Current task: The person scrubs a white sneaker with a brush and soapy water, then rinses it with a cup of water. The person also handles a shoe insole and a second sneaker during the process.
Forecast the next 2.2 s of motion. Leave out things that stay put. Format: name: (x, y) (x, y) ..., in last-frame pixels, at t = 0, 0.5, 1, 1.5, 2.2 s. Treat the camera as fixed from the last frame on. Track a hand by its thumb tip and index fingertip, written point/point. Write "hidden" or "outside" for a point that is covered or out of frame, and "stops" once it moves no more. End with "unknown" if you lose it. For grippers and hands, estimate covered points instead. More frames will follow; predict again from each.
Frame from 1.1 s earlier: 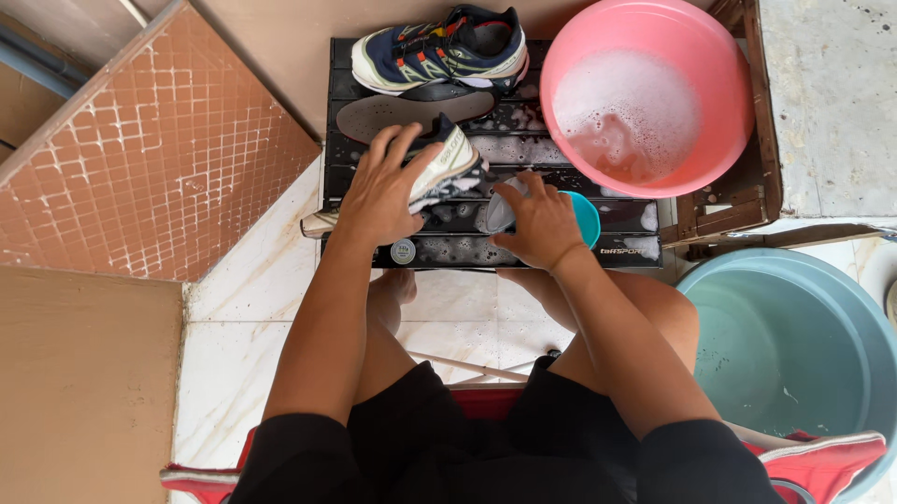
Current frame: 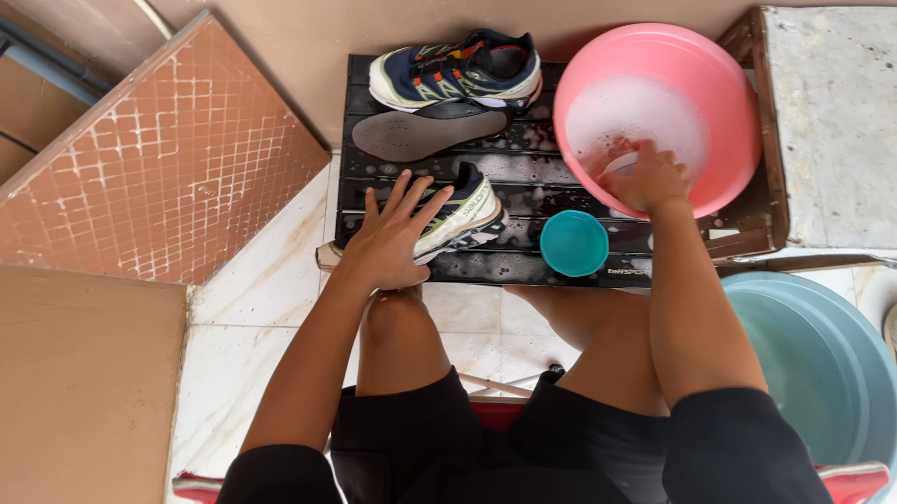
white sneaker: (440, 220) (431, 214) (429, 209) (430, 206) (431, 202)
grey-white scrub brush: (621, 165) (486, 207) (470, 211) (493, 183) (448, 227)
left hand: (420, 268)/(452, 187) (420, 271)/(445, 185) (419, 260)/(439, 182) (423, 262)/(439, 181) (420, 264)/(435, 196)
right hand: (600, 182)/(636, 151) (467, 226)/(487, 187) (440, 232)/(466, 192) (477, 192)/(494, 166) (425, 257)/(436, 221)

